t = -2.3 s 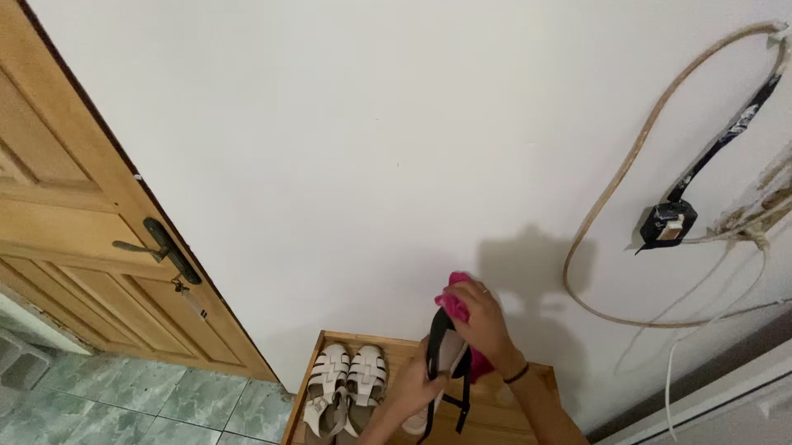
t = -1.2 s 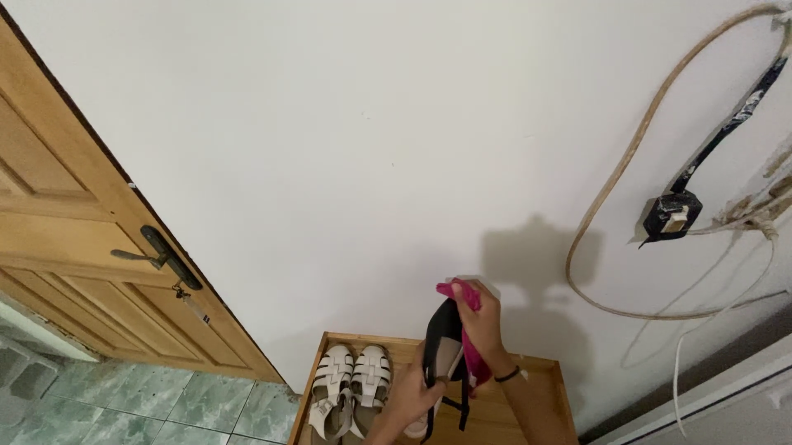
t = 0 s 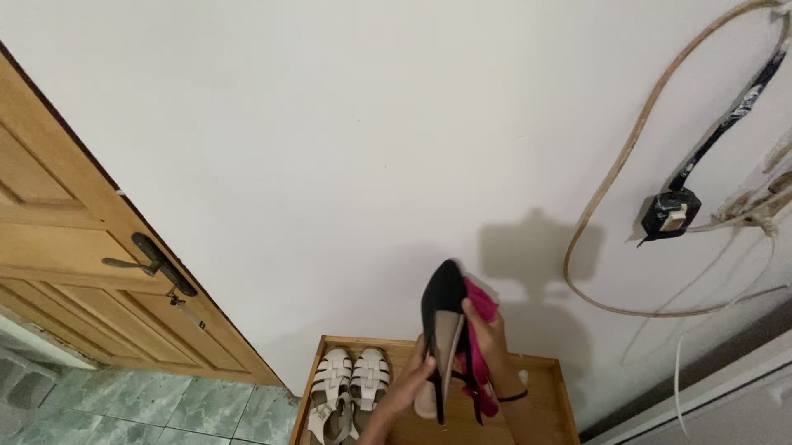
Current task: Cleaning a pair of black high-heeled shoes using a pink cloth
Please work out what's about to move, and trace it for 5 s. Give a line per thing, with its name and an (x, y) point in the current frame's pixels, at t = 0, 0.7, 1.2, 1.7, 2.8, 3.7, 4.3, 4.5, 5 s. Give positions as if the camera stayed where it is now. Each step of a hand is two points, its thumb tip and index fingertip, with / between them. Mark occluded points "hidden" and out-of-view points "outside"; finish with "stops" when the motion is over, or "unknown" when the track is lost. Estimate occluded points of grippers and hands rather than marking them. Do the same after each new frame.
black pointed slingback shoe: (442, 331) (441, 339) (435, 331) (438, 326) (432, 319) (440, 333) (419, 329) (424, 326) (392, 325)
pink cloth: (476, 334) (451, 313) (443, 324) (459, 307) (445, 346) (456, 340) (463, 375) (459, 378) (458, 386)
left hand: (435, 358)/(429, 330) (433, 346)/(440, 328) (424, 349)/(432, 337) (428, 350)/(424, 322) (440, 383)/(413, 328) (431, 363)/(436, 340) (414, 363)/(417, 338) (421, 360)/(415, 332) (389, 336)/(400, 332)
right hand: (465, 302)/(460, 295) (442, 326)/(438, 308) (432, 342)/(427, 322) (445, 311)/(446, 289) (438, 360)/(430, 330) (453, 357)/(446, 327) (459, 362)/(449, 350) (442, 356)/(445, 345) (426, 370)/(430, 348)

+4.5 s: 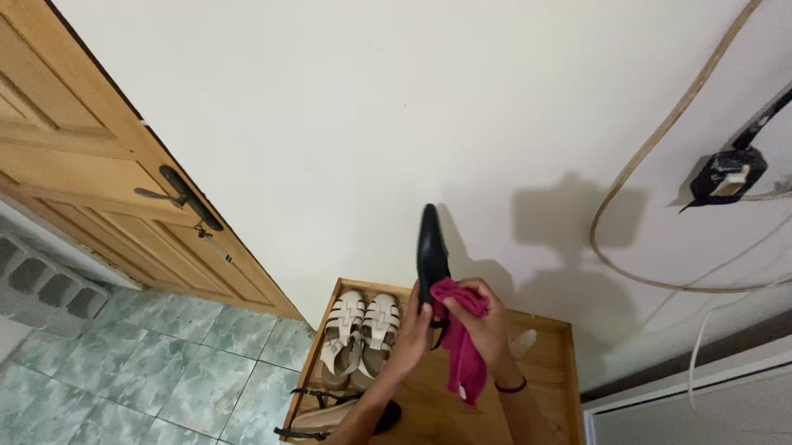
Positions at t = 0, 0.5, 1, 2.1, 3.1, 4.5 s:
black pointed slingback shoe: (432, 272) (400, 269) (407, 278) (375, 270) (401, 265) (422, 270)
pink cloth: (462, 324) (460, 331) (458, 335) (444, 311) (428, 306) (437, 298)
left hand: (425, 304)/(422, 278) (396, 279)/(408, 276) (407, 280)/(408, 274) (370, 273)/(403, 263) (392, 268)/(406, 268) (398, 280)/(430, 270)
right hand: (446, 302)/(451, 291) (430, 314)/(436, 293) (431, 314)/(440, 311) (438, 321)/(430, 304) (423, 329)/(423, 312) (448, 326)/(436, 296)

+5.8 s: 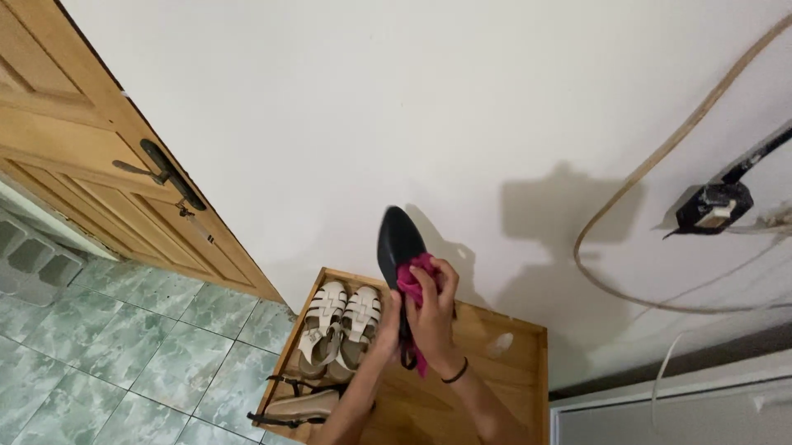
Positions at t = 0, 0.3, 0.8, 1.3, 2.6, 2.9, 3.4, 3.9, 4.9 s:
black pointed slingback shoe: (402, 266) (409, 268) (368, 266) (362, 262) (338, 245) (354, 259) (372, 260) (390, 274) (380, 289)
pink cloth: (417, 279) (420, 283) (395, 322) (371, 284) (433, 314) (451, 303) (392, 325) (438, 278) (403, 237)
left hand: (391, 288)/(420, 279) (397, 285)/(420, 286) (373, 279)/(381, 272) (364, 289)/(376, 283) (335, 254)/(332, 248) (352, 261)/(345, 255) (396, 275)/(380, 257) (400, 294)/(391, 267) (396, 293)/(375, 240)
right hand: (409, 289)/(409, 266) (410, 298)/(414, 265) (397, 351)/(387, 320) (370, 315)/(363, 282) (424, 302)/(428, 284) (445, 281)/(456, 265) (384, 319)/(378, 299) (429, 280)/(442, 251) (391, 247)/(388, 229)

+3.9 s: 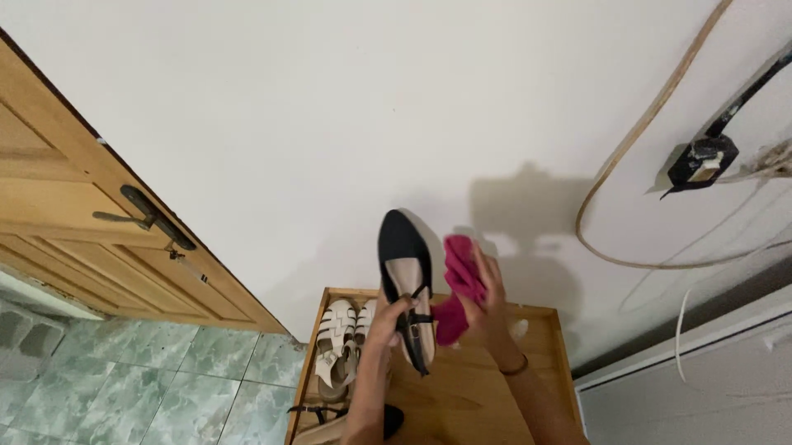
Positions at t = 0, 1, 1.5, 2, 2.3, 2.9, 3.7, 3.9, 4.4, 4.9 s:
black pointed slingback shoe: (407, 284) (403, 302) (408, 306) (404, 303) (401, 309) (402, 311) (410, 299) (405, 288) (359, 284) (375, 285)
pink cloth: (460, 282) (419, 246) (428, 246) (416, 251) (409, 265) (412, 266) (429, 246) (433, 267) (375, 272) (378, 237)
left hand: (421, 303)/(406, 278) (421, 304)/(388, 253) (422, 317)/(401, 257) (416, 310)/(401, 268) (409, 308)/(403, 279) (404, 318)/(402, 296) (420, 302)/(412, 266) (415, 288)/(391, 258) (364, 278)/(360, 261) (379, 282)/(367, 255)
right hand: (452, 285)/(460, 254) (408, 258)/(403, 240) (415, 251)/(414, 229) (399, 263)/(395, 253) (389, 280)/(392, 266) (391, 272)/(399, 264) (415, 235)/(421, 226) (420, 247)/(421, 233) (370, 303)/(368, 262) (370, 254)/(362, 223)

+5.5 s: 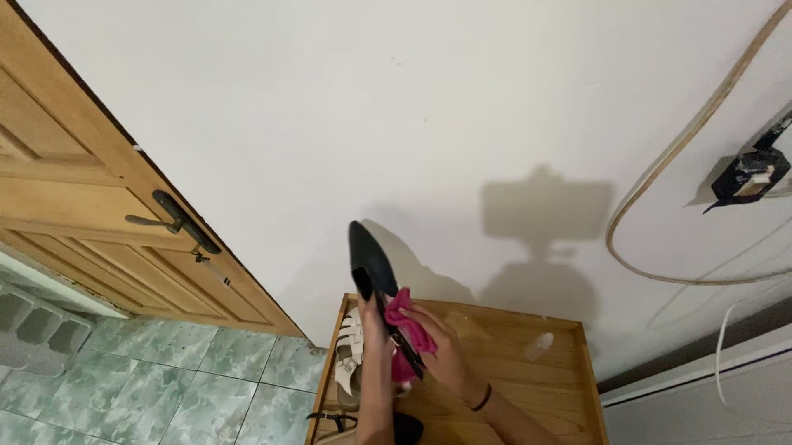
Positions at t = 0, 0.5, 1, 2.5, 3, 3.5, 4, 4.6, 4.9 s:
black pointed slingback shoe: (379, 290) (379, 291) (397, 288) (424, 316) (417, 313) (431, 323) (434, 322) (425, 318) (424, 320)
pink cloth: (407, 329) (420, 349) (438, 336) (435, 250) (443, 241) (433, 289) (455, 262) (455, 267) (472, 297)
left hand: (379, 287)/(370, 270) (375, 286)/(362, 271) (403, 294)/(388, 269) (421, 318)/(416, 291) (420, 315)/(417, 291) (429, 309)/(428, 290) (432, 321)/(442, 305) (406, 316)/(416, 307) (404, 309)/(412, 302)
right hand: (405, 340)/(402, 308) (410, 348)/(408, 318) (431, 345)/(433, 316) (440, 261)/(422, 232) (449, 258)/(424, 221) (429, 302)/(406, 276) (464, 277)/(444, 235) (461, 275)/(437, 240) (463, 283)/(444, 252)

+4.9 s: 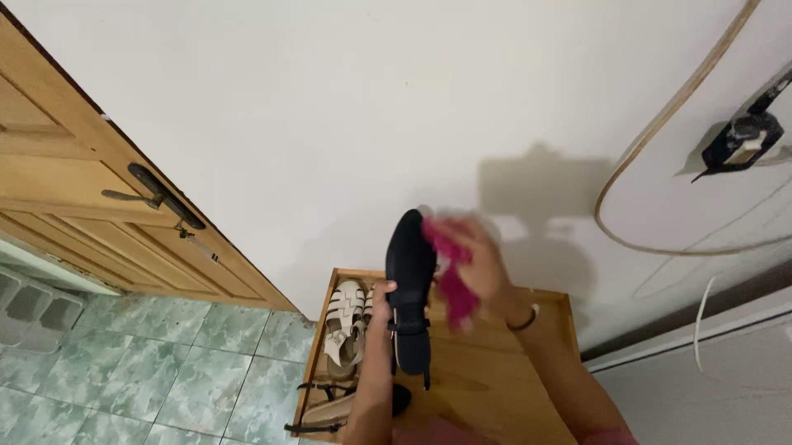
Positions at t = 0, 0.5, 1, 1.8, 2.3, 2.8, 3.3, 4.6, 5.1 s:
black pointed slingback shoe: (410, 292) (407, 294) (401, 288) (402, 288) (407, 288) (407, 289) (404, 294) (402, 288) (391, 283)
pink cloth: (450, 266) (453, 282) (419, 272) (432, 238) (403, 286) (423, 268) (456, 217) (412, 248) (413, 275)
left hand: (390, 281)/(399, 275) (392, 293)/(401, 285) (393, 288)/(399, 282) (395, 286)/(401, 282) (394, 288)/(398, 270) (395, 286)/(406, 279) (383, 293)/(396, 287) (372, 261)/(390, 260) (358, 261)/(379, 259)
right hand: (442, 252)/(422, 221) (449, 274)/(426, 242) (427, 281)/(398, 252) (436, 252)/(414, 215) (402, 303)/(386, 273) (420, 292)/(409, 254) (445, 216)/(438, 193) (418, 277)/(399, 226) (393, 292)/(383, 283)

